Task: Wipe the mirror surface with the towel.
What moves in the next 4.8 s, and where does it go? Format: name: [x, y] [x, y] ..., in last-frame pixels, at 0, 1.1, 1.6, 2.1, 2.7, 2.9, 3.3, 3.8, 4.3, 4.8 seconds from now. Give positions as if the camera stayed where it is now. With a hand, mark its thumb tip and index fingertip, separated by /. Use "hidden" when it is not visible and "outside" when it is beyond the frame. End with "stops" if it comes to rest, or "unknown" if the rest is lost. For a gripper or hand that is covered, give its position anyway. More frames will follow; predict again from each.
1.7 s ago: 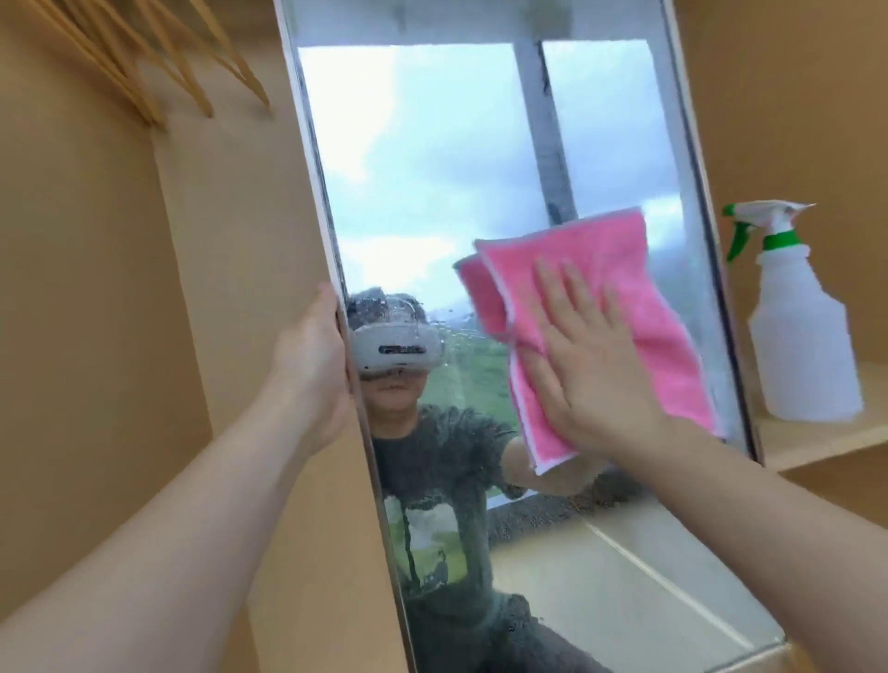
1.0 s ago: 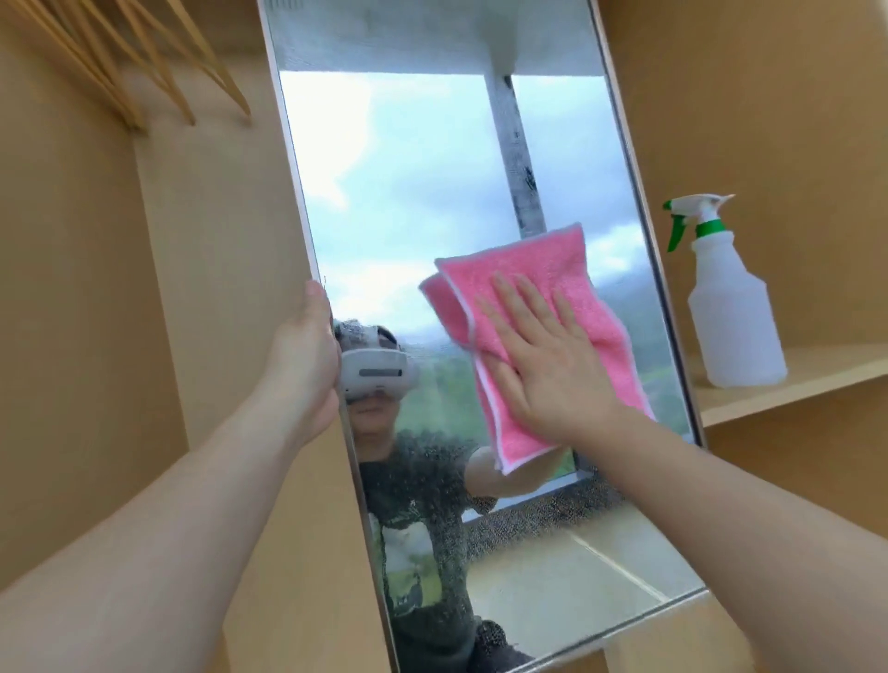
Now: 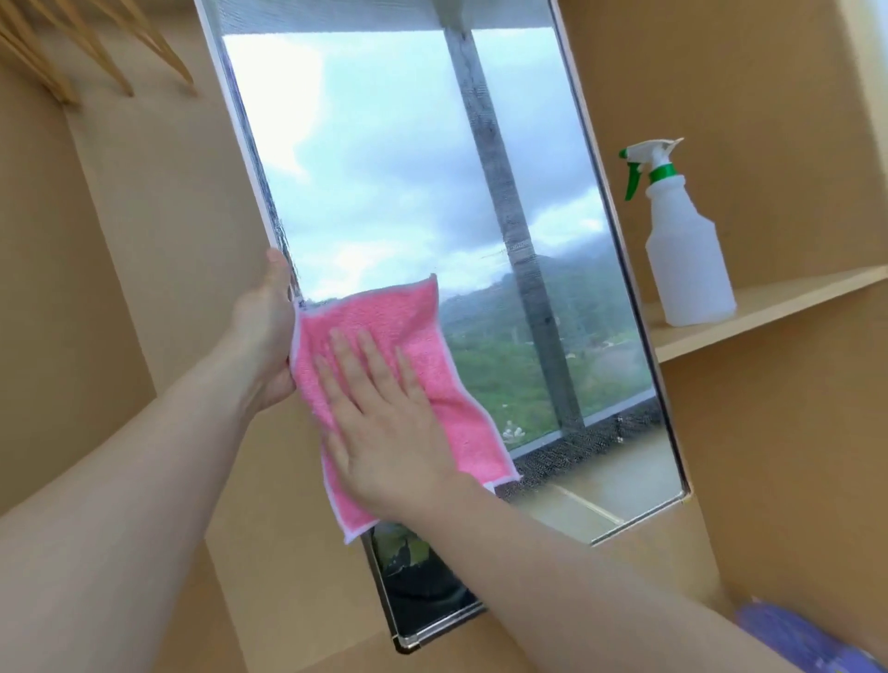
pink towel: [395, 395] [626, 399] [410, 532] [652, 478] [658, 460] [658, 452] [538, 230] outside outside outside
right hand: [328, 416]/[325, 353] [585, 397]/[610, 341] [382, 594]/[369, 517] [601, 490]/[620, 434] [632, 454]/[650, 406] [658, 442]/[647, 392] [562, 187]/[540, 232] outside outside outside

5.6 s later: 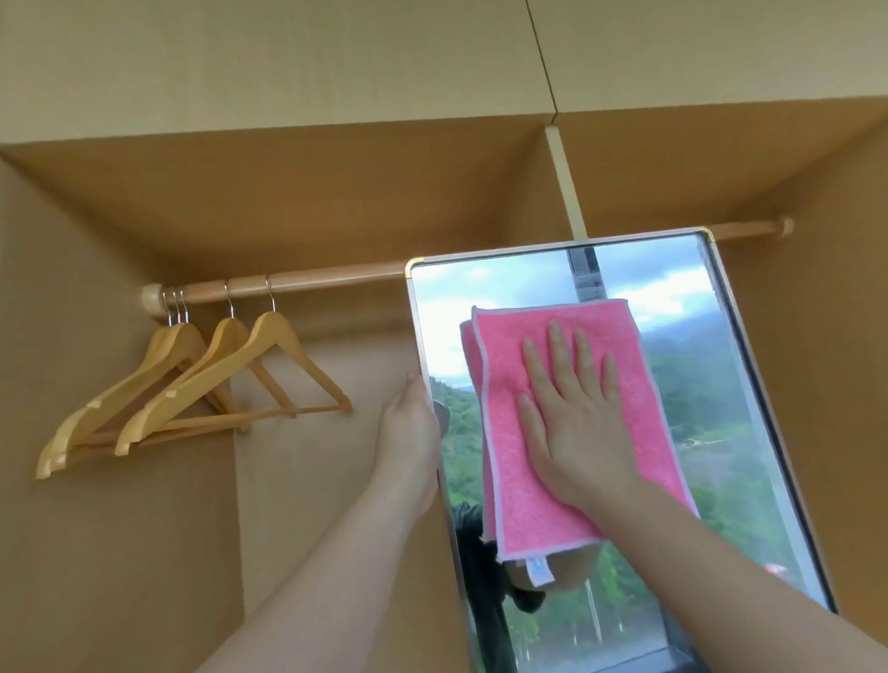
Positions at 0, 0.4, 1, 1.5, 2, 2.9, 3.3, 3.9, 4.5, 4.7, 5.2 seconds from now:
pink towel: [576, 423] [468, 326] [687, 323] [668, 379] [528, 471] [705, 550] [568, 658] [836, 634] outside outside outside
left hand: [418, 369]/[447, 395] [417, 377]/[443, 386] [421, 371]/[442, 388] [426, 409]/[467, 434] [457, 407]/[479, 424] [435, 428]/[474, 469] [434, 431]/[458, 448] [442, 426]/[464, 456] [447, 430]/[464, 462] [446, 434]/[464, 464] [454, 477]/[473, 514]
right hand: [522, 390]/[532, 332] [408, 302]/[412, 251] [644, 292]/[649, 248] [616, 349]/[627, 299] [467, 470]/[459, 405] [652, 505]/[675, 453] [500, 659]/[490, 570] [775, 597]/[768, 534] outside/[649, 639] outside outside

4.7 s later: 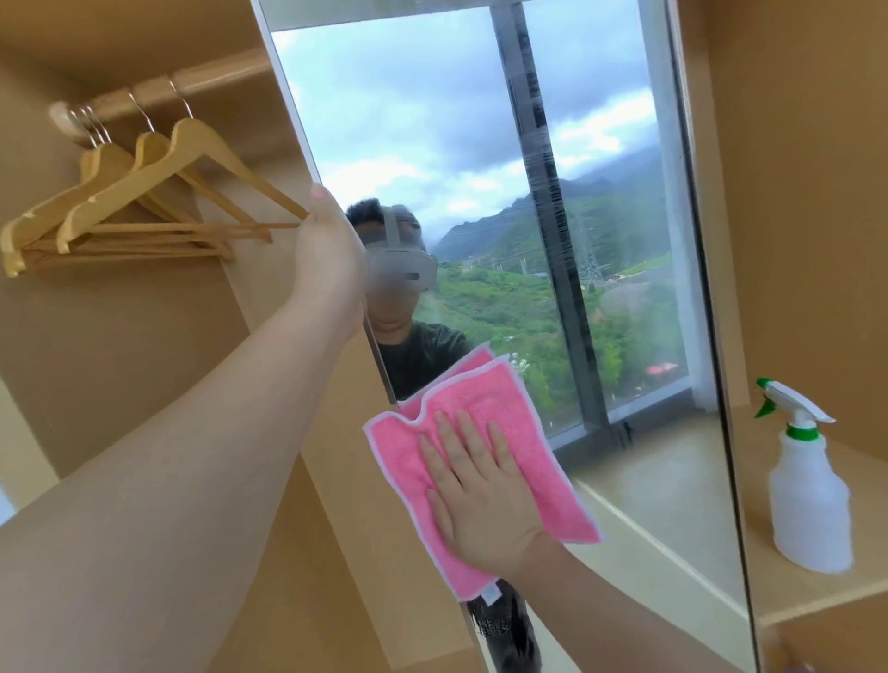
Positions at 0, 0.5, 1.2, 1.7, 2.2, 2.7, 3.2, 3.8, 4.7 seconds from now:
pink towel: [475, 469] [649, 454] [658, 513] [527, 577] [723, 547] [718, 575] [538, 659] [716, 629] outside
left hand: [320, 192]/[348, 222] [329, 229]/[359, 264] [421, 517]/[427, 493] [434, 528]/[473, 512] [436, 528]/[453, 561] [457, 606]/[487, 606] [482, 629]/[508, 638] [461, 614]/[469, 587] [483, 666]/outside
right hand: [431, 480]/[425, 425] [601, 445]/[606, 393] [610, 499]/[627, 442] [475, 594]/[465, 543] [689, 535]/[704, 482] [688, 563]/[718, 518] outside/[483, 620] [675, 614]/[685, 566] outside

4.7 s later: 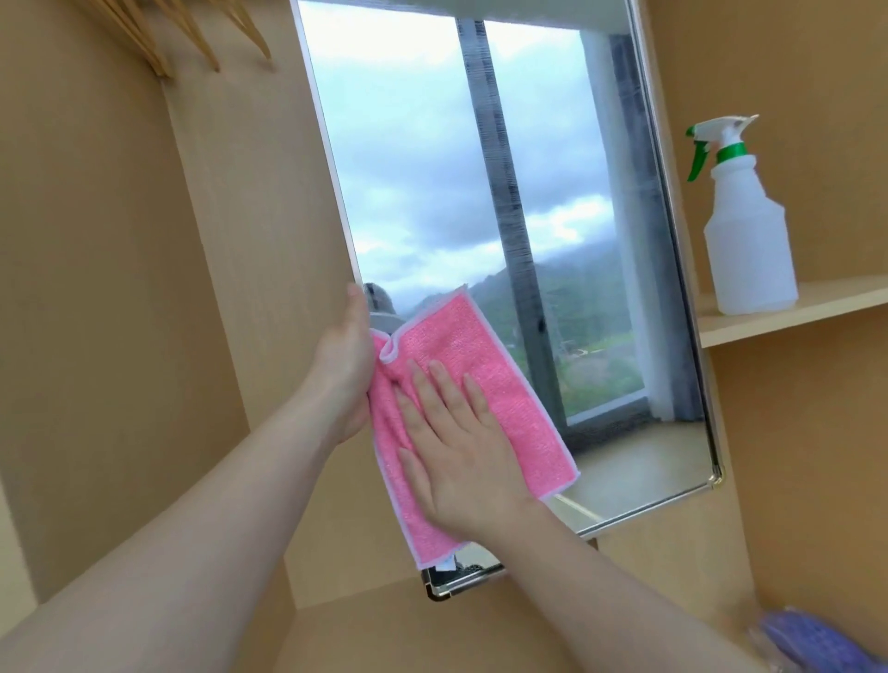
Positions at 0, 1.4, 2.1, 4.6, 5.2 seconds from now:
pink towel: [465, 423] [464, 505] [699, 469] outside outside
left hand: [357, 278]/[396, 338] [353, 280]/[399, 323] [355, 275]/[400, 324] outside outside
right hand: [405, 438]/[400, 381] [404, 547]/[418, 482] [666, 462]/[692, 430] outside outside

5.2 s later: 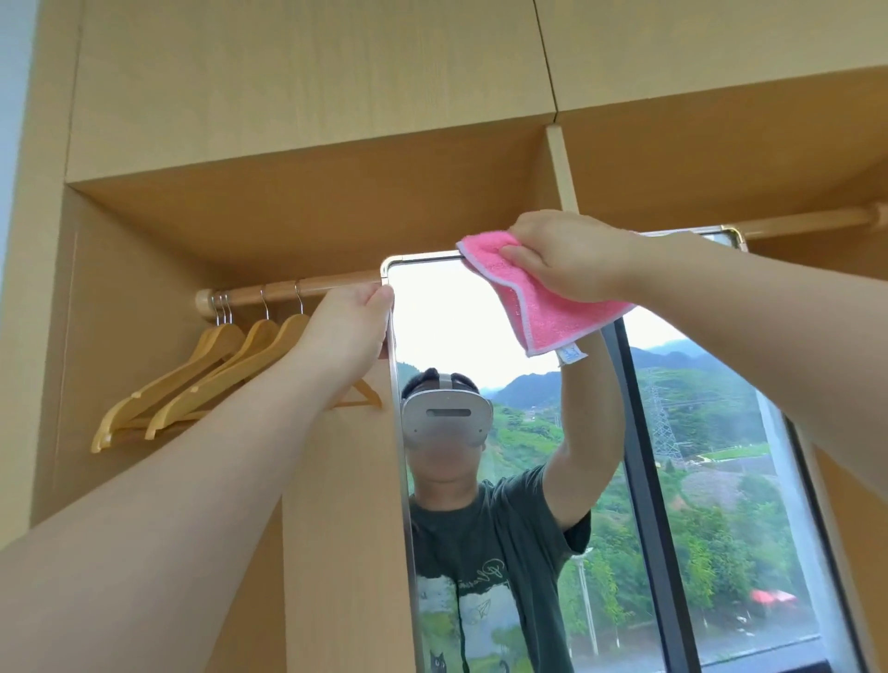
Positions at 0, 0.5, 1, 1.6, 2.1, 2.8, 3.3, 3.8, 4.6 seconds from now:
pink towel: [548, 291] [653, 274] [718, 276] [719, 305] [746, 384] [789, 506] [834, 655] outside outside
left hand: [382, 284]/[397, 320] [381, 284]/[403, 328] [385, 286]/[404, 332] [371, 284]/[401, 304] [377, 330]/[396, 353] [399, 495]/[406, 536] [407, 613]/[432, 655] outside outside
right hand: [501, 244]/[522, 266] [617, 236]/[610, 248] [694, 225]/[680, 234] [736, 257]/[723, 288] [764, 339]/[749, 374] [809, 463]/[788, 489] [858, 617]/[822, 622] outside outside

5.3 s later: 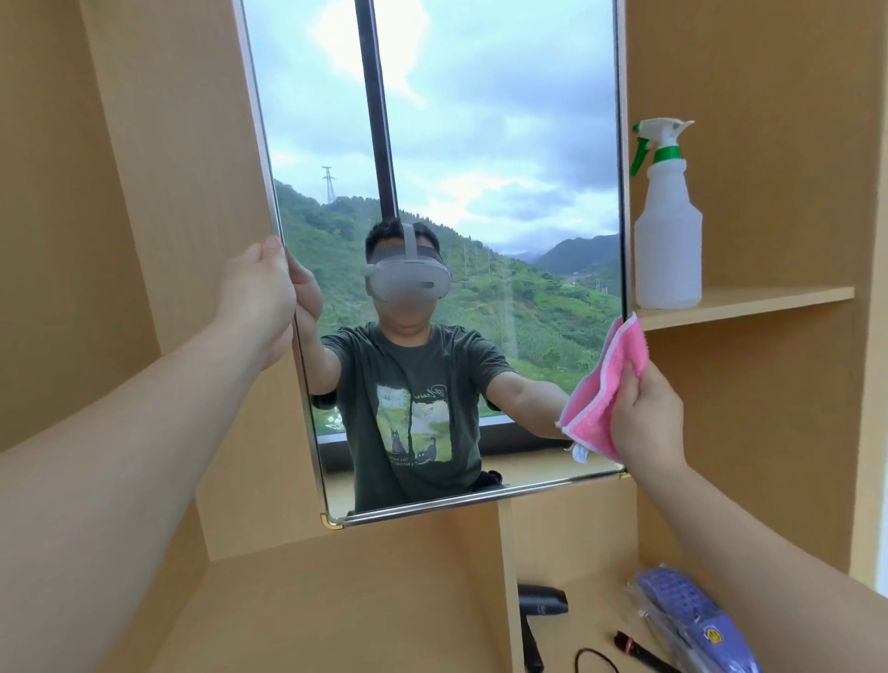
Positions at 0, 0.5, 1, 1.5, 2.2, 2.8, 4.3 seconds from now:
pink towel: [610, 389] [612, 465] [570, 484] [511, 494] [467, 516] [493, 502] [316, 492]
left hand: [264, 232]/[297, 245] [266, 237]/[291, 257] [262, 241]/[285, 260] [263, 238]/[283, 264] [329, 557]/[326, 532] [490, 493]/[476, 472] [309, 486]/[334, 470]
right hand: [631, 363]/[607, 370] [633, 440]/[613, 431] [611, 473]/[589, 482] [536, 480]/[516, 490] [488, 495]/[489, 489] [657, 409]/[634, 400] [623, 381]/[613, 359]

